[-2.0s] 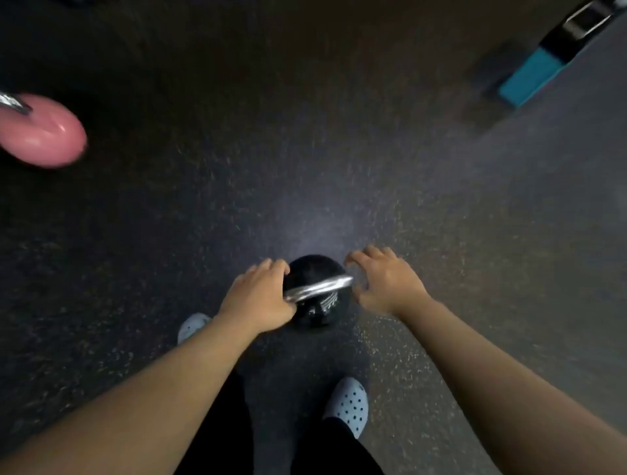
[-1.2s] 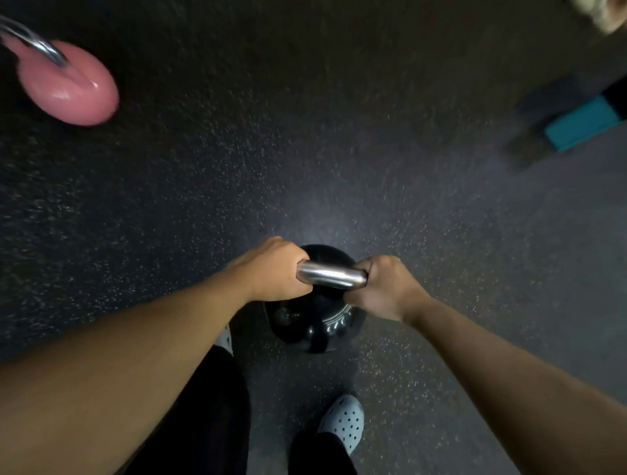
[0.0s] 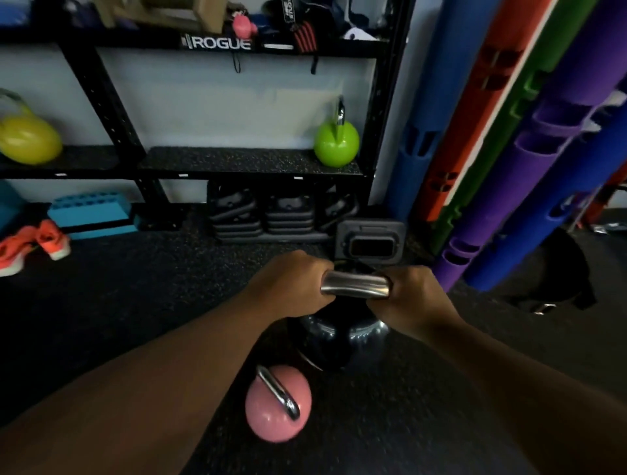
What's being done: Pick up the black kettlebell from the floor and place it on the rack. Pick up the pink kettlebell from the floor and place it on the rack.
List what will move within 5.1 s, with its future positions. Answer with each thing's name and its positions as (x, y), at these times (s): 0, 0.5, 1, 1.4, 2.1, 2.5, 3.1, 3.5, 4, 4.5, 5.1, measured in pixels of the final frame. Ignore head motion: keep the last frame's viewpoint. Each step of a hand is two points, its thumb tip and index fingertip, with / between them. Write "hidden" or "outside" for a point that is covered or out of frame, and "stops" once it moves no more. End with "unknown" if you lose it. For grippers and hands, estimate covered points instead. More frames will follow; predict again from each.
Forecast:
black kettlebell: (341, 321) (277, 201) (281, 145) (276, 132) (286, 138) stops
pink kettlebell: (278, 402) (278, 402) (278, 402) (278, 402) (278, 402) (278, 402) (278, 402) (278, 402) (278, 402) (278, 396) (265, 324)
left hand: (332, 292)/(324, 291) (265, 169)/(259, 165) (269, 130)/(270, 126) (265, 115)/(267, 111) (277, 111)/(276, 110) (276, 114)/(273, 100) (248, 139)/(253, 132) (236, 207)/(246, 200) (250, 352)/(267, 344) (259, 381)/(258, 375) (247, 295)/(241, 291)
right hand: (374, 295)/(373, 295) (291, 167)/(295, 170) (289, 122)/(281, 104) (281, 112)/(277, 98) (293, 112)/(296, 110) (287, 109)/(290, 99) (272, 127)/(273, 120) (260, 202)/(264, 193) (277, 371)/(283, 360) (278, 405)/(282, 399) (271, 297)/(273, 296)

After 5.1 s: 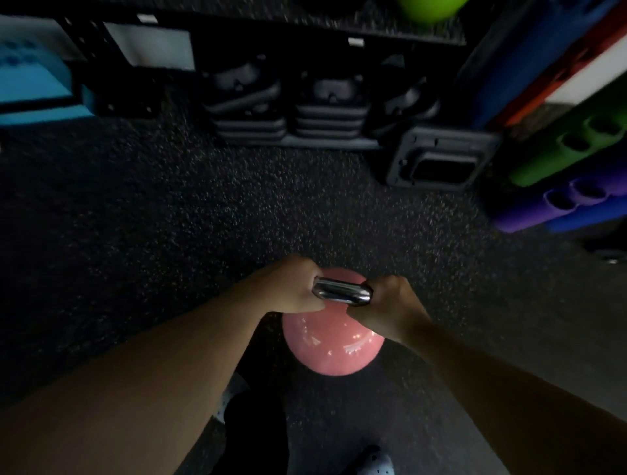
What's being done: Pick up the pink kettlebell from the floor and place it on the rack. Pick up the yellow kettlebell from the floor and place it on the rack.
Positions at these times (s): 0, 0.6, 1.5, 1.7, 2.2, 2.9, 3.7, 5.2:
pink kettlebell: (333, 325) (221, 80) outside outside outside outside stops
left hand: (312, 298)/(305, 296) outside outside outside outside outside outside outside
right hand: (353, 304)/(359, 305) (217, 1)/(226, 7) outside outside outside outside outside outside

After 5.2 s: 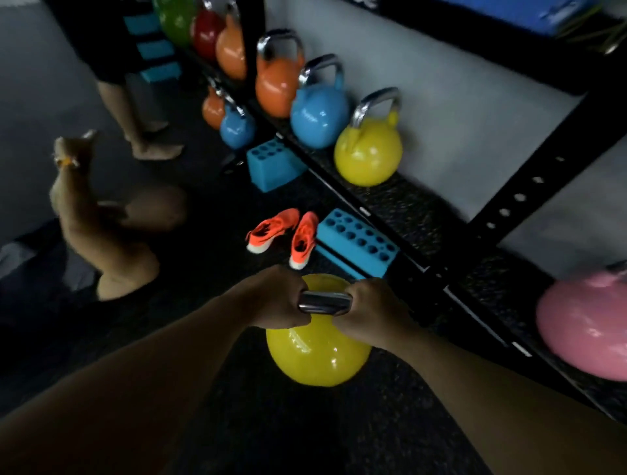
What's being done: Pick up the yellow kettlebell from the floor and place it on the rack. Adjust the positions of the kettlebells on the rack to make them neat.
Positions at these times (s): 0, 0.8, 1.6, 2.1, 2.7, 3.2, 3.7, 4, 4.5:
yellow kettlebell: (319, 335) (414, 197) (419, 206) (406, 201) stops
left hand: (309, 311)/(297, 304) (418, 157)/(416, 153) (439, 153)/(444, 148) (420, 165)/(439, 142) outside outside outside outside outside
right hand: (343, 315)/(363, 313) (444, 167)/(444, 166) (464, 166)/(463, 162) (480, 196)/(487, 172) outside outside outside outside outside

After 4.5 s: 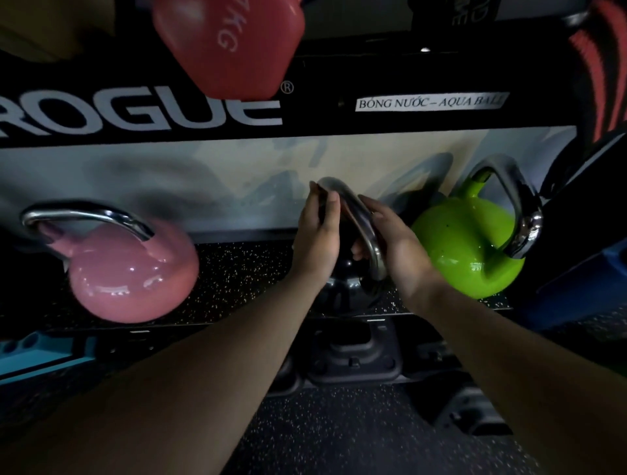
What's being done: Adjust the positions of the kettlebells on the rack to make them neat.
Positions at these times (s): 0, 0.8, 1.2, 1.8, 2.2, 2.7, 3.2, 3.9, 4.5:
black kettlebell: (348, 262) (328, 265) (334, 266) (332, 266) (328, 254) stops
pink kettlebell: (131, 267) (131, 267) (131, 267) (131, 267) (131, 267) (131, 267) (131, 267) (122, 267) (114, 266)
left hand: (336, 195)/(340, 191) (324, 179)/(320, 166) (328, 186)/(329, 183) (324, 186)/(323, 175) (323, 197)/(319, 185) (92, 205)/(81, 180) (40, 197)/(39, 204) (30, 191)/(62, 198) (25, 178)/(85, 191)
right hand: (376, 213)/(358, 200) (345, 213)/(340, 191) (351, 213)/(343, 192) (350, 215)/(346, 192) (343, 214)/(347, 186) (113, 215)/(130, 184) (56, 210)/(103, 211) (46, 217)/(44, 207) (44, 204)/(43, 209)

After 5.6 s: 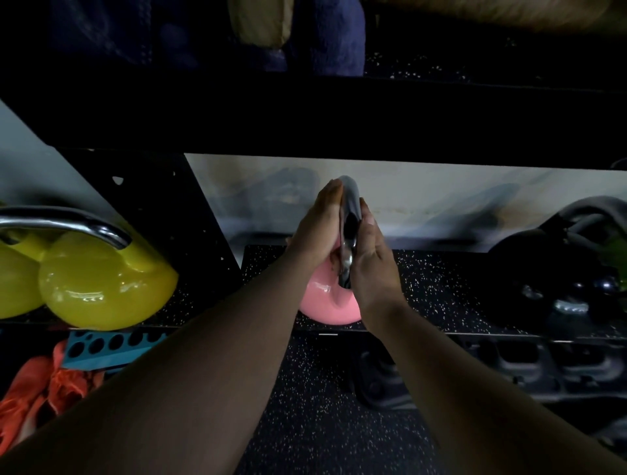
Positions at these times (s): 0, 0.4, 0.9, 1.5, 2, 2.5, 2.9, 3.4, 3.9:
yellow kettlebell: (106, 275) (106, 275) (106, 275) (106, 275) (122, 273) (120, 269) (126, 264) stops
left hand: (338, 182)/(343, 190) (338, 184)/(336, 189) (251, 216)/(260, 217) (26, 227)/(39, 222) outside/(23, 203) (37, 178)/(72, 180) (36, 174)/(79, 180) (38, 176)/(78, 178) (35, 177)/(74, 179)
right hand: (368, 216)/(361, 201) (368, 219)/(351, 208) (342, 242)/(340, 218) (53, 234)/(64, 221) (25, 222)/(69, 233) (31, 214)/(38, 198) (29, 219)/(42, 196) (20, 216)/(33, 192) (20, 218)/(34, 193)

